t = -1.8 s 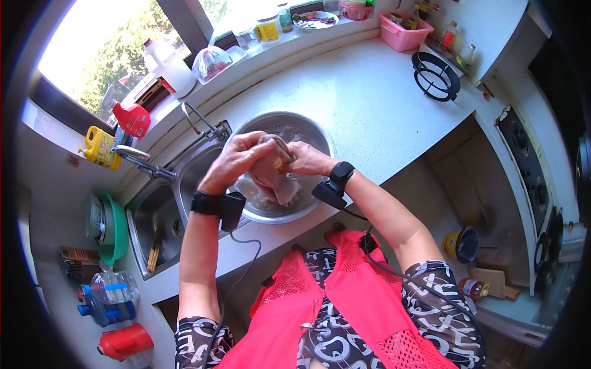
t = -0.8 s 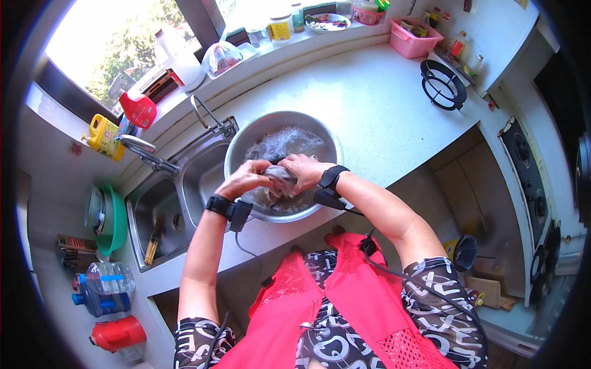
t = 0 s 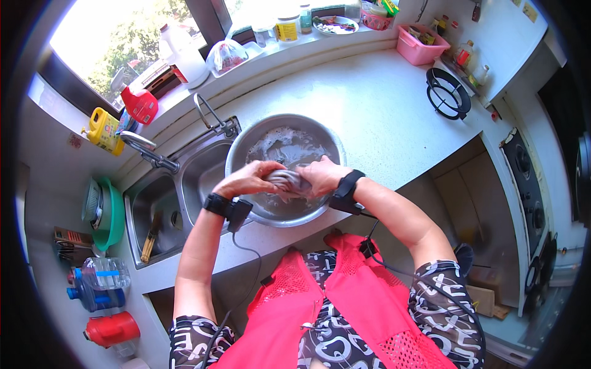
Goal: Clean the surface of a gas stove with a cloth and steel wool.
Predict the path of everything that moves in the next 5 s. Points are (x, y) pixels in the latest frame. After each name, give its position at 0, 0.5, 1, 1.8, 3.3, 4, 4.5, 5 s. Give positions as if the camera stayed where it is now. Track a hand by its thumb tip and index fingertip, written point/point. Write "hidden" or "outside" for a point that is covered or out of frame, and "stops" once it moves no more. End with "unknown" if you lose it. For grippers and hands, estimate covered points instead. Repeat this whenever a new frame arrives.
light grey cleaning cloth: (287, 182) (276, 152) (301, 155) (293, 160) (274, 164) (302, 169) (307, 164) (312, 157)
left hand: (280, 191)/(288, 173) (269, 152)/(290, 152) (291, 150)/(293, 143) (282, 152)/(304, 152) (275, 149)/(291, 148) (311, 174)/(307, 156) (314, 164)/(312, 154) (315, 150)/(311, 151)
right hand: (316, 190)/(307, 177) (284, 145)/(275, 142) (307, 138)/(302, 139) (288, 153)/(289, 149) (278, 160)/(279, 149) (302, 143)/(289, 153) (308, 147)/(295, 149) (310, 146)/(300, 150)

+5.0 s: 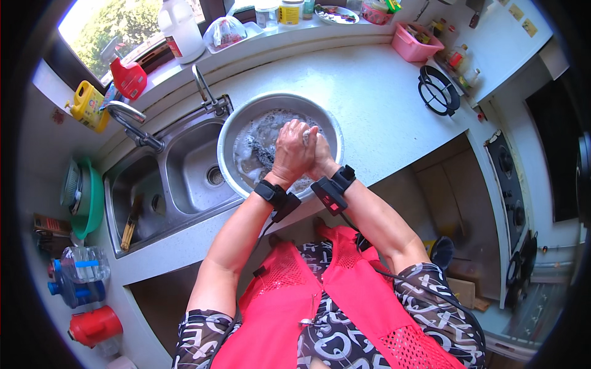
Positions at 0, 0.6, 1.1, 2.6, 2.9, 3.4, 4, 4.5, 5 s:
light grey cleaning cloth: (307, 138) hidden hidden (500, 190) (496, 195) (503, 178) (504, 183) (498, 181) (494, 189)
left hand: (313, 130)/(308, 130) (300, 120)/(300, 116) (288, 130)/(288, 125) (505, 184)/(500, 175) (492, 200)/(497, 199) (495, 178)/(497, 174) (503, 188)/(502, 185) (498, 189)/(501, 184) (494, 201)/(497, 198)
right hand: (303, 128)/(292, 132) (291, 127)/(293, 127) (286, 133)/(288, 136) (503, 200)/(499, 201) (491, 209)/(495, 206) (504, 185)/(506, 179) (503, 194)/(504, 190) (498, 190)/(497, 189) (495, 205)/(497, 201)

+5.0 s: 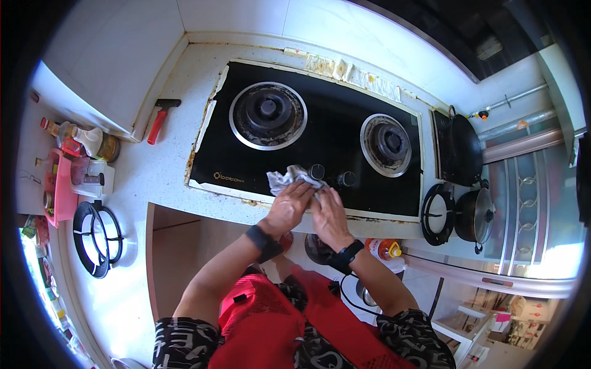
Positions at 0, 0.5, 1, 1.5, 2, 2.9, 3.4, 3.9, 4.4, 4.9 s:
light grey cleaning cloth: (294, 181) (325, 182) (340, 169) (339, 181) (375, 147) (386, 176) (389, 117) (415, 138) (384, 191) (403, 164)
left hand: (307, 203)/(312, 189) (341, 195)/(338, 174) (342, 175)/(341, 155) (339, 195)/(348, 175) (363, 141)/(375, 130) (324, 180)/(331, 175) (311, 189)/(316, 185) (317, 190)/(324, 186) (342, 202)/(349, 200) (330, 201)/(337, 198)
right hand: (316, 208)/(315, 194) (348, 191)/(343, 179) (348, 164)/(347, 158) (348, 197)/(351, 190) (385, 156)/(383, 143) (410, 185)/(409, 169) (389, 120)/(385, 113) (416, 138)/(414, 131) (383, 198)/(382, 186) (405, 158)/(413, 146)

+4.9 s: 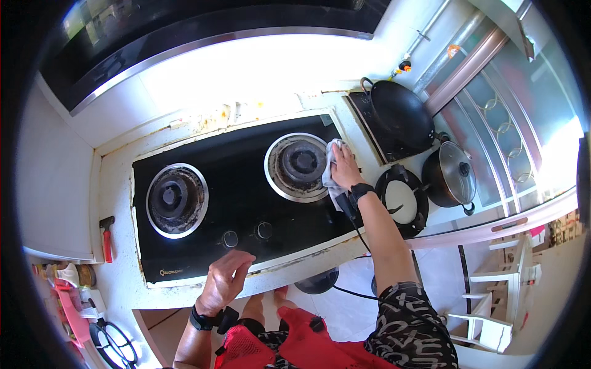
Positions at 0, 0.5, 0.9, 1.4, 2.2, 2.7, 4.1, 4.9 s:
light grey cleaning cloth: (333, 170) (282, 205) (332, 211) (262, 188) (281, 138) (256, 148) (223, 161) (237, 208)
left hand: (247, 265)/(251, 260) (261, 263)/(265, 258) (249, 262)/(253, 256) (249, 233)/(251, 226) (223, 252)/(224, 245) (221, 259)/(223, 251) (190, 264)/(189, 259) (187, 280)/(187, 275)
right hand: (332, 162)/(335, 145) (288, 208)/(282, 199) (355, 218)/(347, 205) (267, 195)/(268, 191) (291, 131)/(300, 132) (256, 154)/(260, 154) (223, 171)/(223, 138) (244, 210)/(240, 196)

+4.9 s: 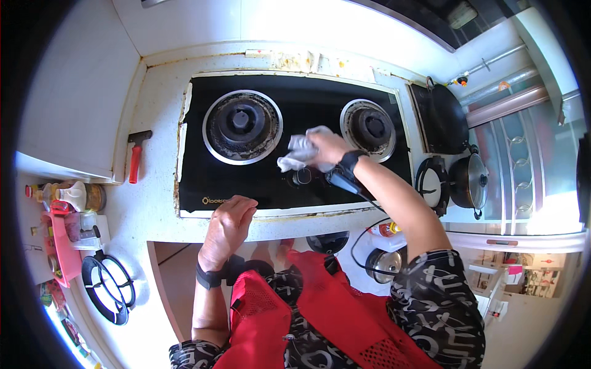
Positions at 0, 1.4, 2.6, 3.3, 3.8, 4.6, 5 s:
light grey cleaning cloth: (305, 150) (396, 191) (382, 196) (253, 209) (271, 202) (366, 201) (372, 197)
left hand: (253, 210)/(255, 204) (228, 225)/(230, 222) (231, 224)/(234, 220) (210, 229)/(213, 224) (190, 218)/(193, 212) (217, 210)/(219, 206) (210, 217)/(211, 213)
right hand: (311, 155)/(310, 140) (391, 204)/(400, 192) (371, 210)/(379, 202) (256, 233)/(252, 220) (280, 212)/(277, 197) (366, 214)/(370, 199) (360, 207)/(384, 197)

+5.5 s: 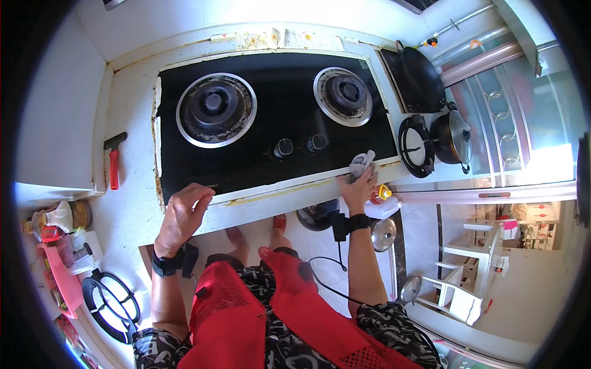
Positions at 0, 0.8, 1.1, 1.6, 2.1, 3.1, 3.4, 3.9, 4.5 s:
light grey cleaning cloth: (362, 164) (381, 165) (365, 174) (371, 171) (376, 175) (389, 188) (394, 196) (394, 208) (394, 217)
left hand: (210, 195)/(212, 191) (199, 199)/(201, 195) (203, 202)/(206, 197) (291, 204)/(294, 198) (343, 199)/(336, 174) (378, 188)/(372, 168) (384, 187)/(387, 183) (386, 201)/(388, 195) (375, 200)/(376, 197)
right hand: (345, 177)/(372, 165) (374, 170)/(387, 164) (362, 177)/(368, 170) (369, 170)/(368, 165) (377, 171)/(374, 167) (391, 188)/(387, 182) (398, 193)/(394, 185) (397, 206)/(391, 196) (398, 218)/(393, 210)

